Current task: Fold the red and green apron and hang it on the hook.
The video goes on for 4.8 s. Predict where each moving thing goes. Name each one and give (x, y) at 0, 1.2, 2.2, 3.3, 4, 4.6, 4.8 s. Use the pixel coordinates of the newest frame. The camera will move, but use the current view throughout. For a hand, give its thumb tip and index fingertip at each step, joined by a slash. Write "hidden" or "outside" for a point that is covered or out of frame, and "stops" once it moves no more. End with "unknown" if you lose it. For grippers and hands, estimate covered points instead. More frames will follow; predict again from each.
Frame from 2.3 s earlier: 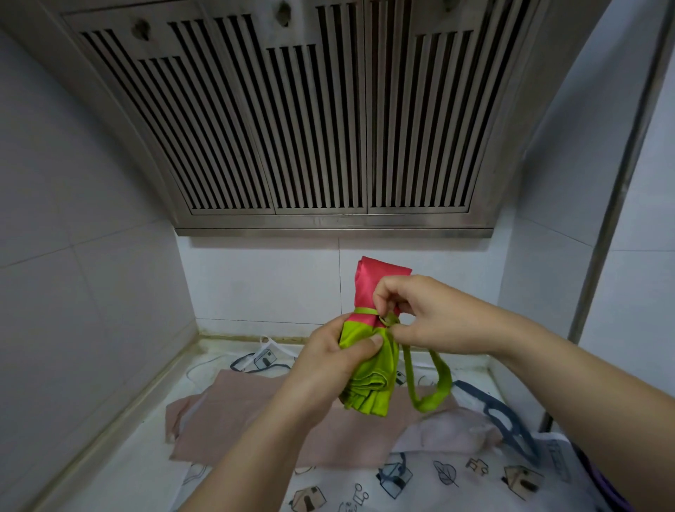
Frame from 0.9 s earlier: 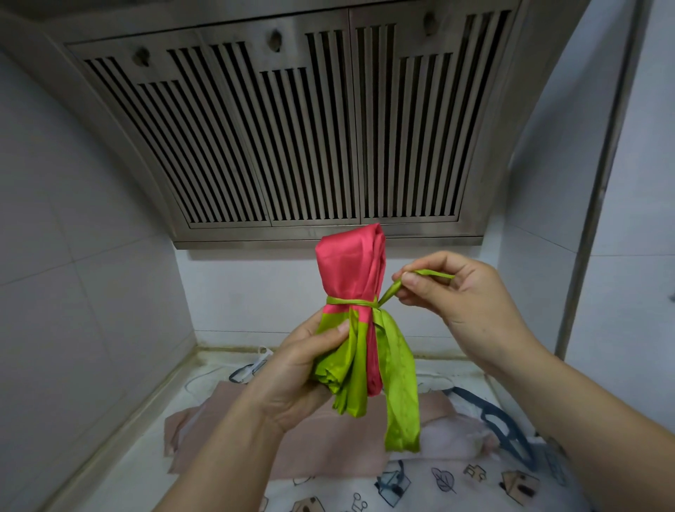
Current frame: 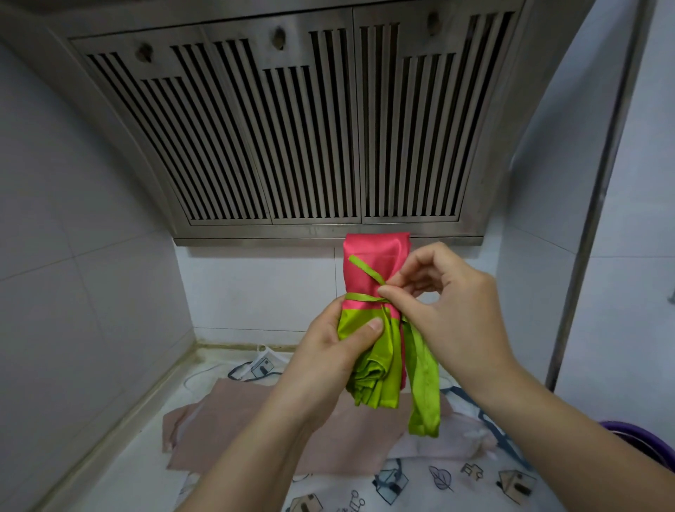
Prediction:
red and green apron: (376, 314) (362, 310) (409, 291) outside outside outside outside
left hand: (382, 323)/(386, 299) (380, 322)/(380, 304) (401, 313)/(416, 292) outside outside outside outside
right hand: (374, 289)/(396, 278) (371, 300)/(371, 294) (543, 218)/(528, 238) outside outside outside outside

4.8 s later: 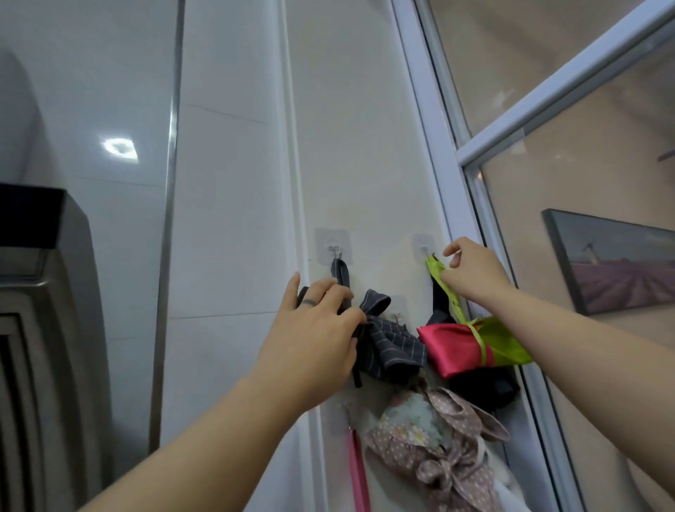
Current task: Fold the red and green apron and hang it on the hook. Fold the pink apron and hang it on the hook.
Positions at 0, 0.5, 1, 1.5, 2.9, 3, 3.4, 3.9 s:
red and green apron: (472, 345) (481, 377) hidden hidden hidden hidden hidden hidden
left hand: (360, 328)/(368, 307) (242, 434)/(264, 397) unknown
right hand: (445, 271)/(443, 256) (248, 390)/(240, 401) unknown

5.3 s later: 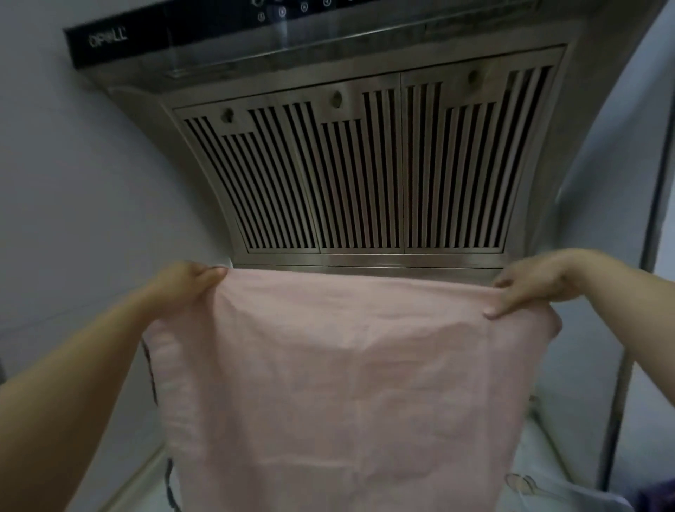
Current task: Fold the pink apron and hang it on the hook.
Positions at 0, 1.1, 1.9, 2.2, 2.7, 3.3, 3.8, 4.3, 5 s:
pink apron with blue straps: (353, 385) (367, 381) (348, 451) outside outside outside outside outside outside
left hand: (224, 268)/(215, 287) (249, 312)/(228, 321) outside/(230, 508) outside outside outside outside outside outside
right hand: (478, 321)/(487, 314) (495, 279)/(496, 275) (493, 474)/(487, 478) outside outside (545, 477)/(542, 475) outside outside outside

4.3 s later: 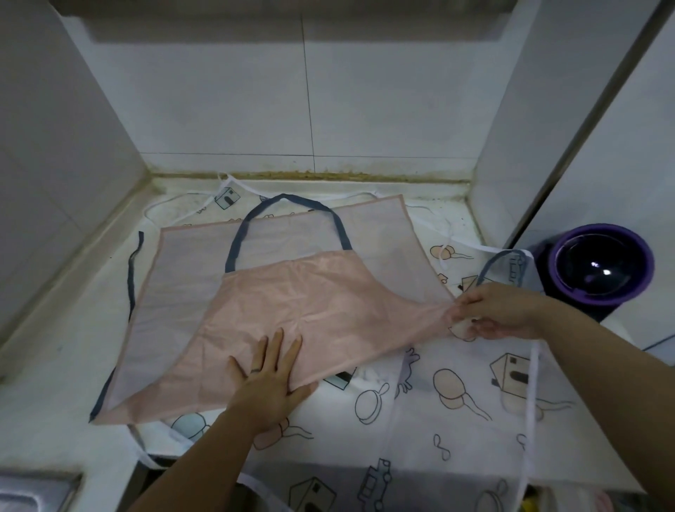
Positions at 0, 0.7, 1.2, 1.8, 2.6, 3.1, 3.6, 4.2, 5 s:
pink apron with blue straps: (290, 311) (303, 307) (314, 302) (317, 331) (306, 300) (301, 297) (296, 292) (293, 290) (307, 297)
left hand: (314, 383)/(290, 330) (316, 393)/(329, 362) (226, 395)/(238, 355) (142, 355)/(140, 355) (162, 276)/(162, 283) (160, 279)/(155, 278) (301, 292)/(290, 268) (325, 292)/(313, 268) (343, 301)/(331, 280)
right hand: (448, 316)/(445, 318) (375, 357)/(353, 312) (428, 343)/(411, 323) (489, 277)/(487, 275) (402, 229)/(403, 232) (383, 227)/(390, 229) (385, 216)/(388, 208) (425, 246)/(424, 250) (350, 279)/(343, 267)

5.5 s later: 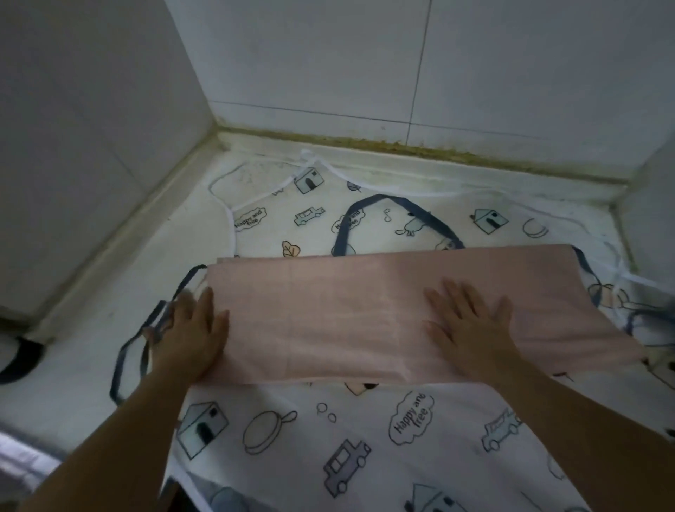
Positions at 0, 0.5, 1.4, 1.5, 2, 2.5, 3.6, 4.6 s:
pink apron with blue straps: (380, 319) (377, 317) (373, 358) (371, 351) (366, 347) (371, 340) (362, 324) (360, 322)
left hand: (226, 308)/(206, 288) (294, 291)/(294, 292) (241, 358)/(251, 361) (229, 342)/(224, 339) (369, 337)/(378, 304) (397, 348)/(386, 316) (374, 329)/(367, 294) (305, 355)/(311, 321)
right hand: (437, 320)/(433, 283) (426, 321)/(424, 285) (501, 354)/(492, 352) (486, 341)/(476, 323) (473, 325)/(479, 320) (534, 313)/(548, 314) (559, 290)/(561, 264) (449, 323)/(443, 292)

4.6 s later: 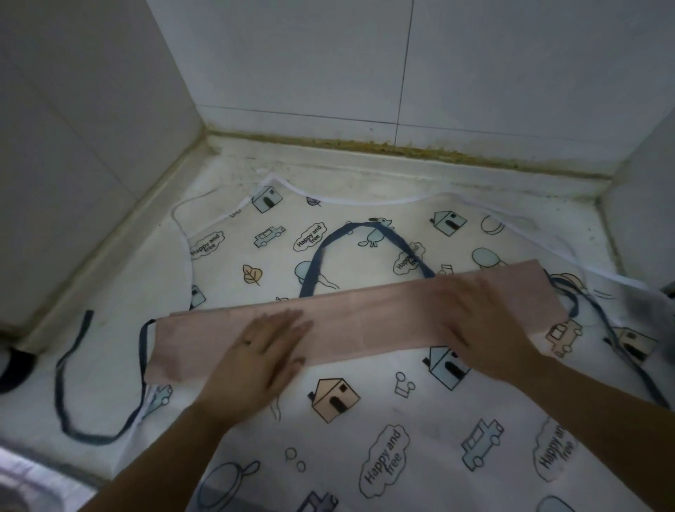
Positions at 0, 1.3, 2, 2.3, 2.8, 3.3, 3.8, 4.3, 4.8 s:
pink apron with blue straps: (353, 322) (378, 339) (382, 339) (379, 335) (386, 332) (386, 330) (425, 215) outside outside
left hand: (299, 356)/(305, 322) (258, 324)/(221, 340) (376, 348)/(375, 317) (352, 336)/(352, 306) (361, 349)/(352, 315) (363, 355)/(366, 325) (402, 221)/(411, 207) (523, 49)/(516, 100) unknown
right hand: (441, 321)/(434, 290) (440, 316)/(453, 334) (471, 300)/(482, 326) (491, 292)/(516, 312) (485, 299)/(482, 283) (425, 343)/(404, 317) (485, 222)/(444, 227) outside unknown

